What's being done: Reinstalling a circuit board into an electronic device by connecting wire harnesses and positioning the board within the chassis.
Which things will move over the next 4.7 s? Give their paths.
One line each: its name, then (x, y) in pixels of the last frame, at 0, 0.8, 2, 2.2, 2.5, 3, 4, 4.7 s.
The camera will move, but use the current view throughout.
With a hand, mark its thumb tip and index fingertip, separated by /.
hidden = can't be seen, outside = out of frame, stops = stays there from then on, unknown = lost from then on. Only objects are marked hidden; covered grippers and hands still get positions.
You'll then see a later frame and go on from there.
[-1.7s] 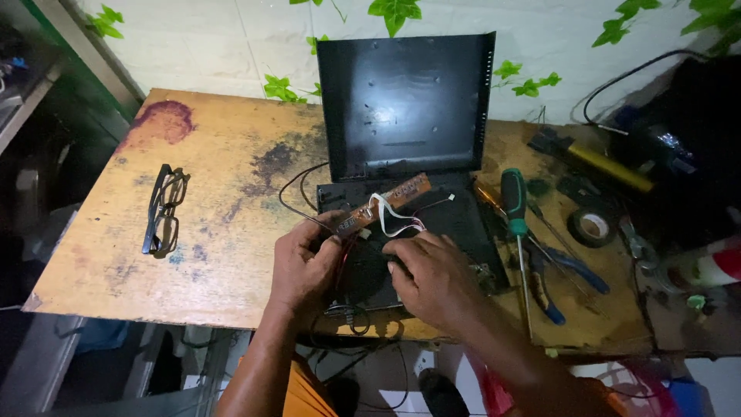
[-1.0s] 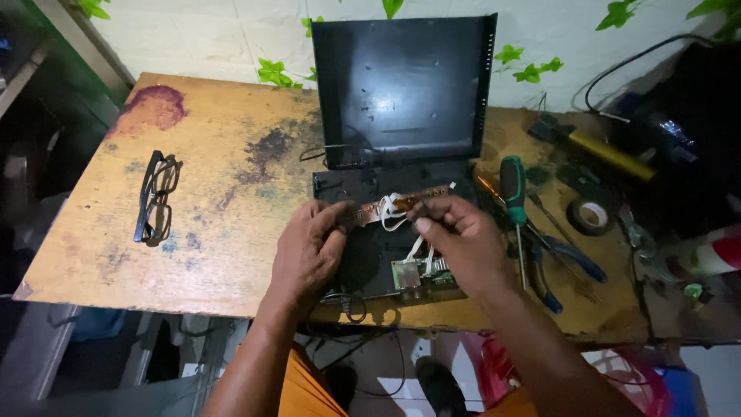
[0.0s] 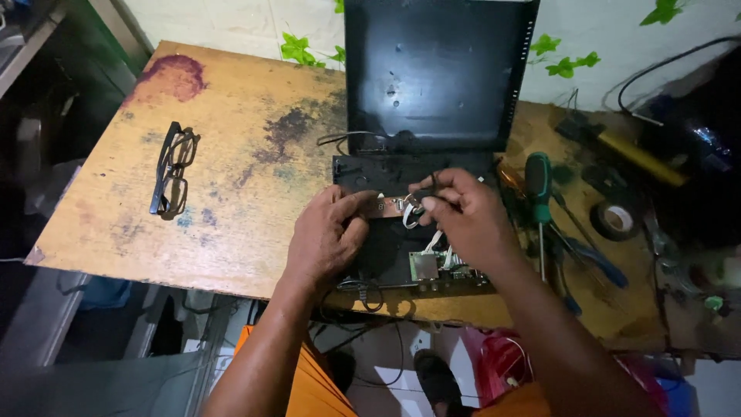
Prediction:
narrow brown circuit board: (405, 205) (406, 200) (396, 203) stops
thin black cable: (376, 134) (390, 108) (360, 128) (355, 128) (351, 132) (348, 131) (355, 121) (355, 108)
right hand: (429, 201)/(426, 184) (446, 177)/(440, 176) (411, 201)/(414, 184) (410, 200)/(413, 183) (407, 205)/(412, 191) (408, 204)/(417, 192) (408, 195)/(411, 182) (409, 191)/(409, 177)

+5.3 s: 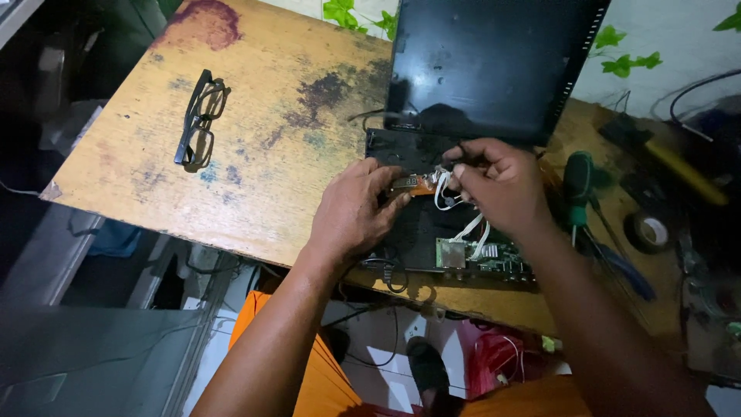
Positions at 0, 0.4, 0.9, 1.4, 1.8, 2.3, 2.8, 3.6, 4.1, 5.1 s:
thin black cable: (388, 114) (368, 166) (367, 167) stops
right hand: (460, 171)/(455, 153) (450, 165)/(449, 150) (446, 173)/(441, 159) (444, 172)/(439, 162) (444, 171)/(440, 162) (445, 171)/(438, 162) (444, 173)/(447, 148) (449, 165)/(449, 147) (446, 170)/(442, 155) (442, 177)/(436, 164)

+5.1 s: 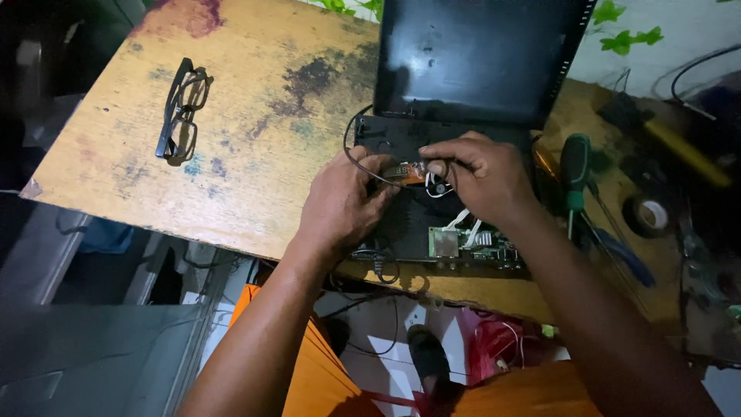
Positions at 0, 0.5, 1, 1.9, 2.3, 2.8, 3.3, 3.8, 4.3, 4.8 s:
narrow brown circuit board: (419, 173) (419, 173) (418, 172) (419, 175) (420, 173) (424, 174) (428, 172) (426, 172) (431, 170) (433, 168)
thin black cable: (353, 160) (353, 160) (349, 160) (351, 161) (349, 160) (344, 157) (340, 155) stops
right hand: (433, 165)/(426, 151) (430, 168)/(426, 153) (434, 162)/(430, 142) (435, 168)/(430, 154) (434, 167)/(429, 152) (447, 174)/(441, 152) (462, 167)/(455, 152) (448, 197)/(448, 184) (478, 174)/(475, 158) (493, 227)/(490, 217)

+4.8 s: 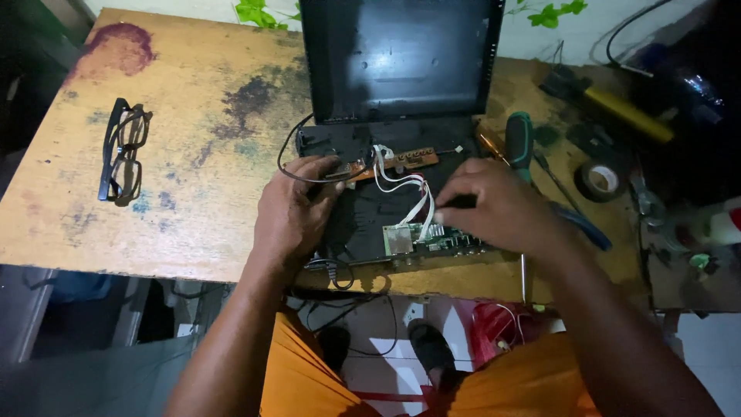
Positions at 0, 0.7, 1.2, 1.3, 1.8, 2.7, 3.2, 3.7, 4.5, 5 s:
narrow brown circuit board: (377, 166) (381, 166) (380, 166) (382, 165) (382, 165) (382, 166) (383, 167) (384, 165) (388, 157) (391, 160)
thin black cable: (279, 164) (281, 165) (279, 165) (280, 164) (279, 164) (279, 165) (280, 165) (280, 164) (269, 153) (270, 142)
right hand: (443, 215)/(441, 205) (430, 218)/(428, 212) (443, 211)/(433, 208) (469, 198)/(458, 193) (490, 232)/(482, 226) (438, 244)/(423, 238) (452, 185)/(444, 181) (456, 163)/(456, 157) (460, 162)/(456, 150) (451, 155)/(449, 143)

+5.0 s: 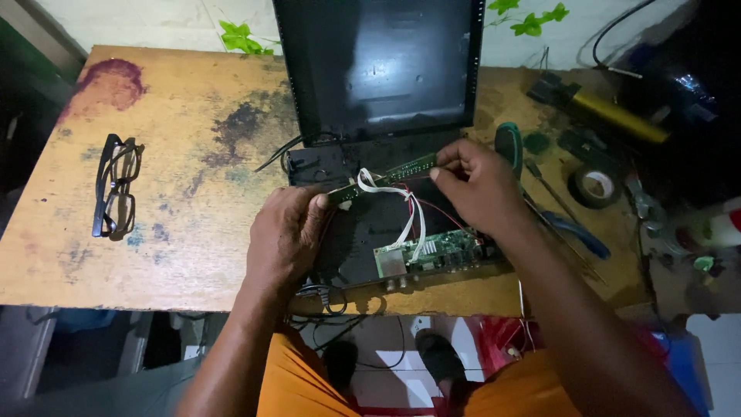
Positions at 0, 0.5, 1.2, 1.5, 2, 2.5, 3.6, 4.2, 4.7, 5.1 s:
thin black cable: (257, 170) (257, 172) (257, 165) (261, 163) (263, 160) (259, 165) (259, 169) (262, 189) stops
left hand: (327, 197)/(330, 194) (326, 199)/(329, 185) (316, 204)/(312, 178) (320, 200)/(317, 180) (316, 199)/(315, 175) (319, 207)/(318, 185) (326, 201)/(330, 187) (317, 206)/(313, 187) (325, 204)/(313, 180) (328, 206)/(315, 178)

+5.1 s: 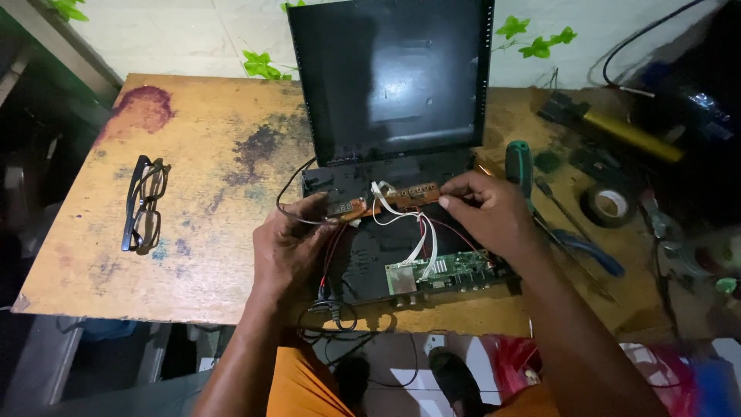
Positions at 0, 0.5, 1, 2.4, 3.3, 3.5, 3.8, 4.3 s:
green-handled screwdriver: (521, 185) (521, 185) (521, 185) (521, 185) (551, 179) stops
left hand: (340, 224)/(328, 198) (343, 229)/(341, 205) (346, 229)/(343, 212) (346, 223)/(342, 206) (344, 223)/(339, 207) (342, 225)/(339, 209) (339, 221)/(335, 212) (336, 221)/(330, 209)
right hand: (445, 201)/(444, 189) (443, 205)/(436, 192) (441, 214)/(431, 203) (511, 239)/(536, 215) (553, 205)/(556, 179) (548, 218)/(557, 197) (554, 253)/(559, 237) (560, 247)/(554, 235)

